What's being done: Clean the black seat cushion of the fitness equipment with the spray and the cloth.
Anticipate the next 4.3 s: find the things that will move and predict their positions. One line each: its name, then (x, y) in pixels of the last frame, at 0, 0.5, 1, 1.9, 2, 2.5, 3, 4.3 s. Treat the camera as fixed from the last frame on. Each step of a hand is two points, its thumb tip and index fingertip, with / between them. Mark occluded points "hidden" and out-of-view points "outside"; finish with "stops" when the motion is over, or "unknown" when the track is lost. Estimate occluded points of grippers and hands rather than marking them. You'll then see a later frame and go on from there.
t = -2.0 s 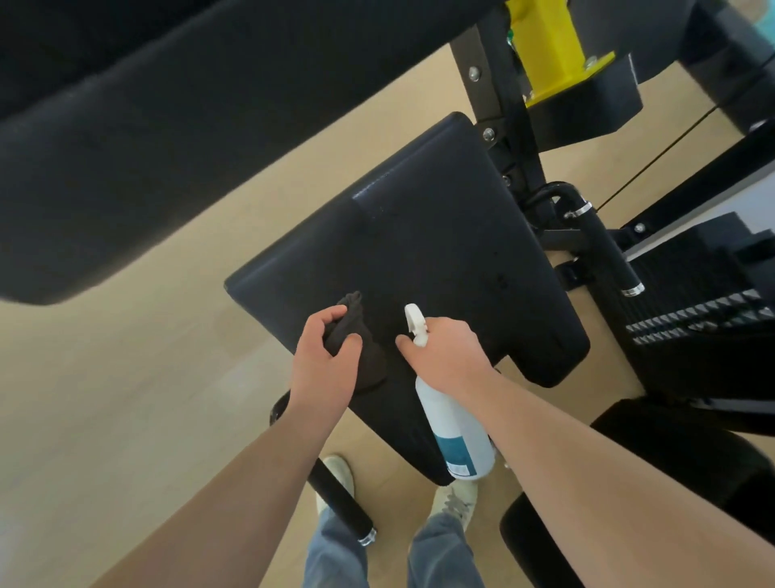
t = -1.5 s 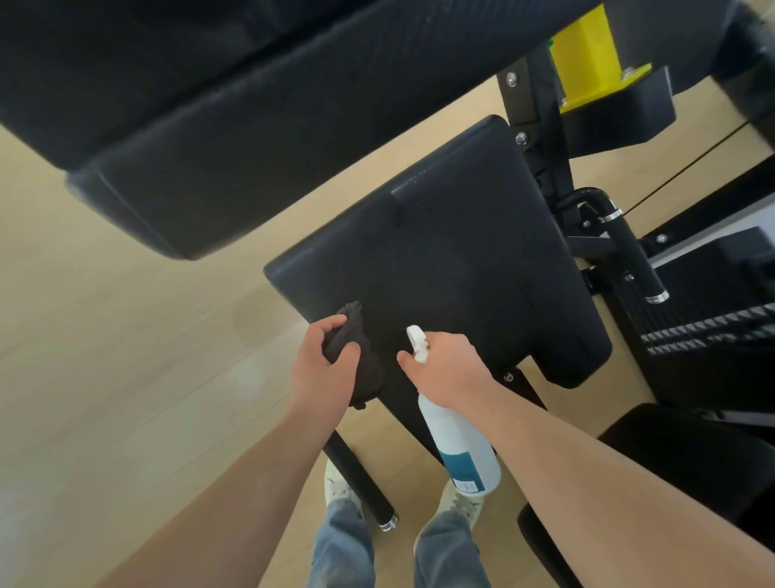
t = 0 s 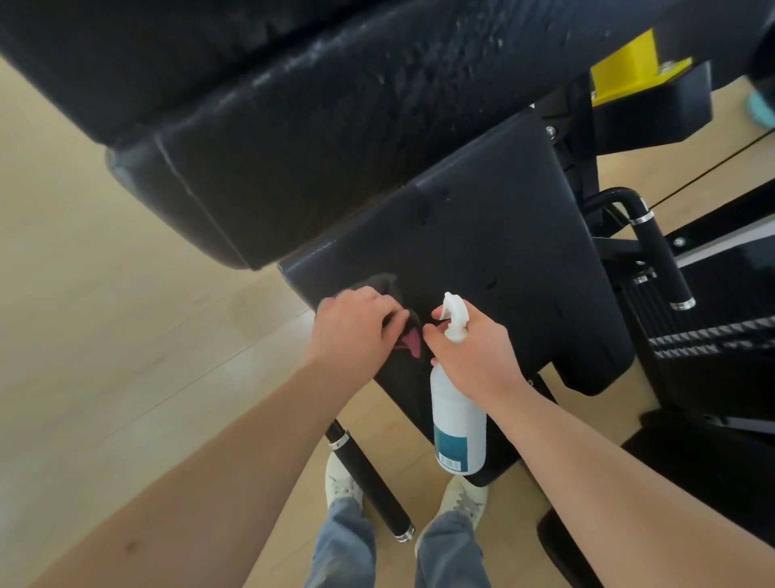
red and dark grey cloth: (395, 315) (397, 313) (405, 320) (366, 308) (365, 300) (364, 286) (369, 250) (535, 168)
white spray bottle with teal label: (458, 395) (472, 387) (470, 394) (463, 387) (465, 388) (466, 381) (467, 375) (595, 323)
left hand: (400, 305)/(399, 310) (375, 295)/(374, 276) (395, 324)/(403, 315) (396, 332)/(376, 284) (402, 330)/(374, 269) (411, 329)/(388, 259) (424, 281)/(398, 210) (576, 216)/(575, 159)
right hand: (430, 321)/(438, 321) (451, 314)/(461, 314) (446, 321)/(456, 322) (440, 316)/(450, 320) (441, 316)/(451, 319) (442, 310)/(448, 312) (443, 305)/(449, 309) (573, 254)/(578, 251)

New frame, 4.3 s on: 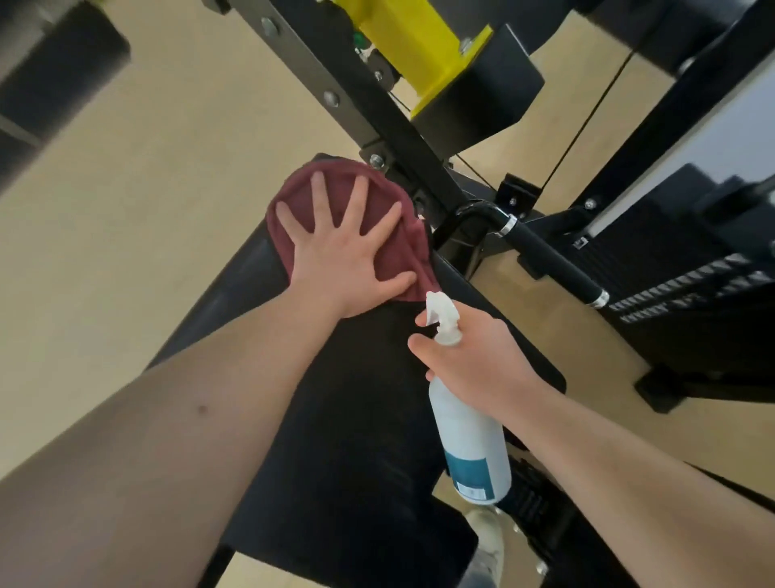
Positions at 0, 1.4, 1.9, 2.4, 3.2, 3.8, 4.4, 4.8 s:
red and dark grey cloth: (349, 228) (321, 220) (229, 318) (160, 409) (250, 293) (357, 229) (347, 246) (285, 262)
white spray bottle with teal label: (464, 413) (434, 416) (364, 485) (293, 538) (406, 411) (481, 428) (511, 446) (474, 487)
left hand: (417, 266)/(395, 196) (358, 243)/(316, 185) (271, 339)/(217, 283) (180, 419)/(111, 391) (312, 281)/(243, 231) (427, 269)/(402, 205) (367, 265)/(357, 221) (300, 286)/(277, 241)
right hand: (414, 328)/(420, 321) (385, 333)/(389, 324) (307, 399)/(312, 387) (231, 448)/(238, 439) (363, 333)/(366, 323) (443, 341)/(446, 334) (474, 351)/(480, 346) (414, 386)/(433, 404)

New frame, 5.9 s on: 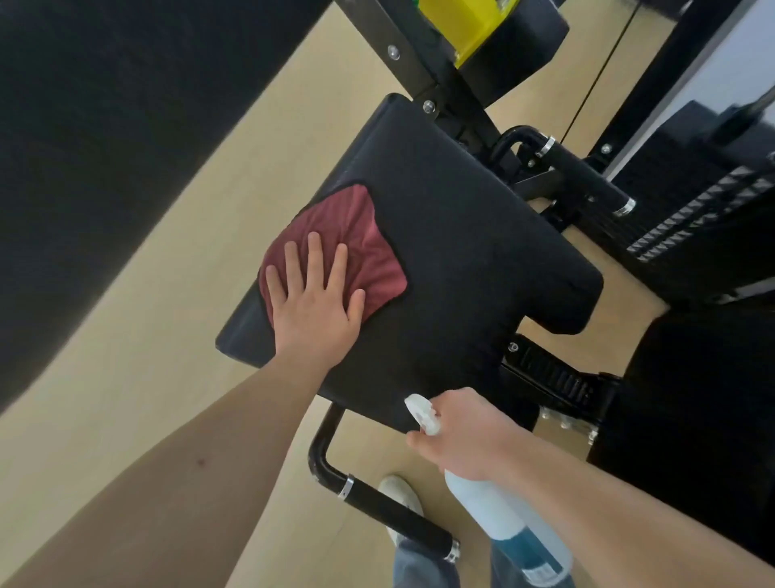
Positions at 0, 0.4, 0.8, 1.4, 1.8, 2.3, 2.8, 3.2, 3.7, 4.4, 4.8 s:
red and dark grey cloth: (332, 258) (339, 325) (369, 343) (470, 393) (390, 348) (406, 351) (505, 413) (451, 404) (491, 413) (376, 358) (326, 341)
white spray bottle with teal label: (490, 500) (481, 486) (507, 450) (577, 431) (581, 511) (564, 544) (590, 482) (593, 465) (597, 446) (527, 450) (476, 436)
left hand: (359, 283)/(336, 241) (375, 369)/(375, 325) (412, 387)/(415, 332) (505, 428)/(503, 377) (419, 360)/(407, 317) (445, 382)/(436, 334) (548, 468)/(580, 425) (464, 447)/(473, 408) (532, 460)/(548, 414) (411, 392)/(405, 343) (363, 371)/(348, 328)
right hand: (414, 431)/(445, 443) (429, 391)/(446, 407) (460, 367)/(475, 382) (534, 348)/(550, 361) (508, 427)/(527, 440) (511, 443)/(527, 461) (565, 404)/(571, 400) (593, 399)/(606, 386) (592, 382)/(607, 370) (504, 377)/(505, 363) (449, 350)/(463, 364)

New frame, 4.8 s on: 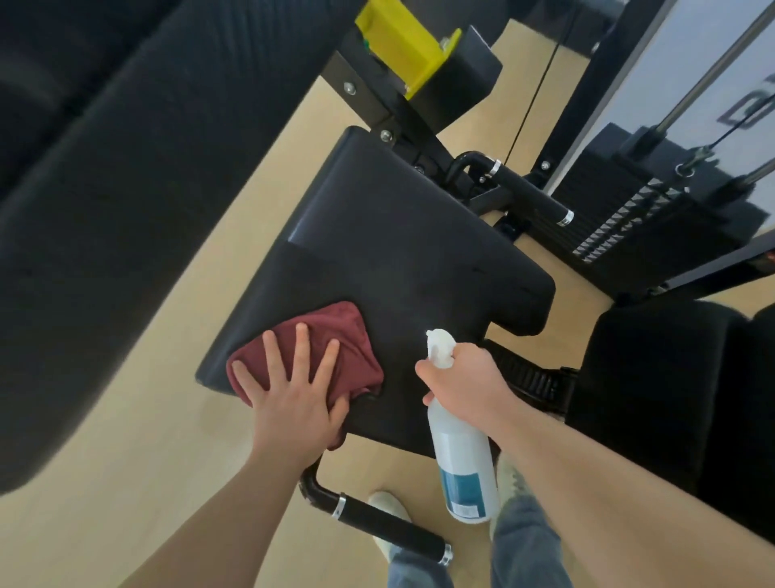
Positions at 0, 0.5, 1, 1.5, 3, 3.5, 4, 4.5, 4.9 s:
red and dark grey cloth: (308, 364) (329, 363) (429, 334) (445, 298) (361, 268) (467, 233) (423, 236) (371, 250) (375, 248)
white spray bottle with teal label: (458, 436) (491, 419) (550, 386) (557, 367) (488, 315) (565, 292) (569, 298) (541, 348) (556, 370)
left hand: (347, 389)/(327, 350) (377, 381)/(355, 337) (482, 354)/(462, 303) (477, 313)/(467, 276) (418, 266)/(375, 225) (517, 243)/(502, 211) (447, 244)/(437, 214) (397, 252)/(385, 224) (412, 255)/(401, 229)
right hand: (426, 361)/(439, 372) (455, 348)/(470, 362) (508, 321)/(526, 328) (510, 305)/(520, 317) (449, 261)/(466, 270) (529, 236)/(544, 245) (524, 248)/(539, 250) (497, 281)/(508, 299) (538, 286)/(548, 308)

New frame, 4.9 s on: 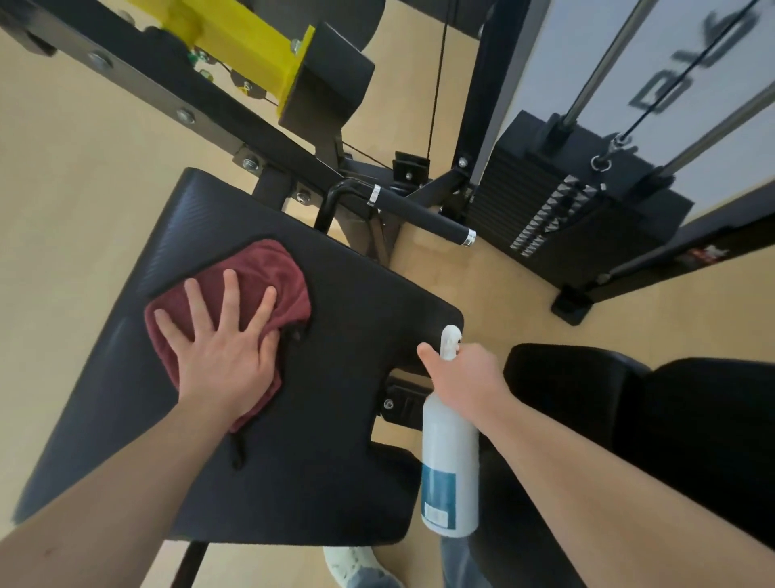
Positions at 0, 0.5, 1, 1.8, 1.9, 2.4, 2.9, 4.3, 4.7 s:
red and dark grey cloth: (228, 321) (289, 306) (425, 325) (368, 316) (386, 317) (431, 321) (343, 300) (247, 292) (371, 333)
white spray bottle with teal label: (449, 443) (456, 416) (478, 382) (482, 408) (486, 406) (486, 397) (435, 384) (415, 407) (459, 405)
left hand: (274, 323)/(266, 286) (348, 324)/(331, 272) (473, 373)/(481, 317) (419, 341)/(414, 291) (439, 344)/(435, 292) (477, 358)/(484, 310) (381, 318)/(367, 264) (316, 289)/(262, 245) (421, 353)/(405, 306)
right hand: (427, 341)/(444, 362) (438, 323)/(455, 351) (472, 295)/(487, 314) (462, 320)/(477, 345) (464, 315)/(477, 339) (467, 310)/(479, 328) (397, 299)/(414, 317) (377, 329)/(393, 342) (420, 336)/(428, 341)

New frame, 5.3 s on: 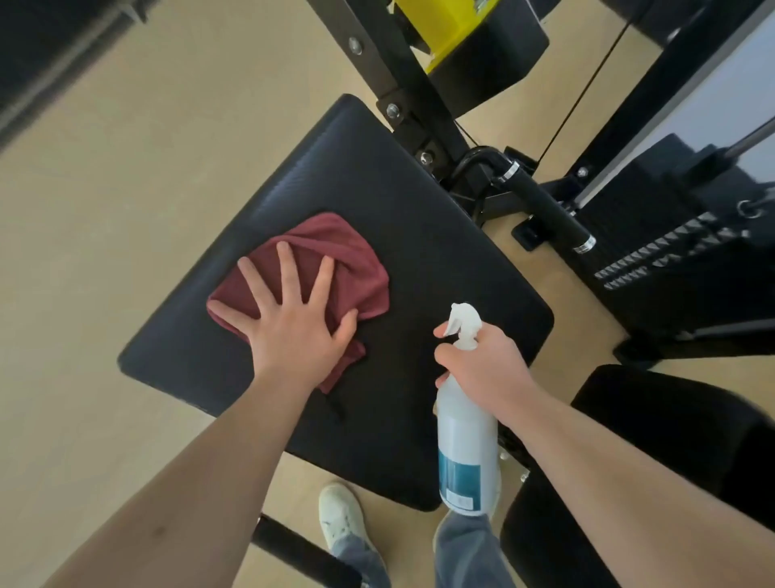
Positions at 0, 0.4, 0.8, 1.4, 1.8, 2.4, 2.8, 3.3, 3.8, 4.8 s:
red and dark grey cloth: (305, 289) (362, 265) (479, 275) (403, 267) (272, 298) (309, 326) (346, 349) (260, 376) (4, 565) (243, 243)
white spray bottle with teal label: (466, 421) (520, 400) (553, 380) (486, 394) (429, 417) (459, 413) (504, 432) (445, 515) outside (431, 318)
left hand: (353, 305)/(323, 259) (422, 271)/(385, 228) (532, 311)/(531, 261) (458, 308)/(441, 248) (323, 328)/(277, 268) (380, 348)/(330, 283) (347, 351)/(366, 342) (202, 324)/(229, 306) outside/(15, 417) (7, 256)/(190, 165)
right hand: (440, 345)/(444, 341) (495, 328)/(509, 326) (533, 311)/(547, 313) (459, 320)/(472, 318) (396, 341)/(393, 329) (437, 345)/(427, 327) (467, 347)/(457, 327) (354, 334)/(350, 289) outside (263, 137)/(329, 146)

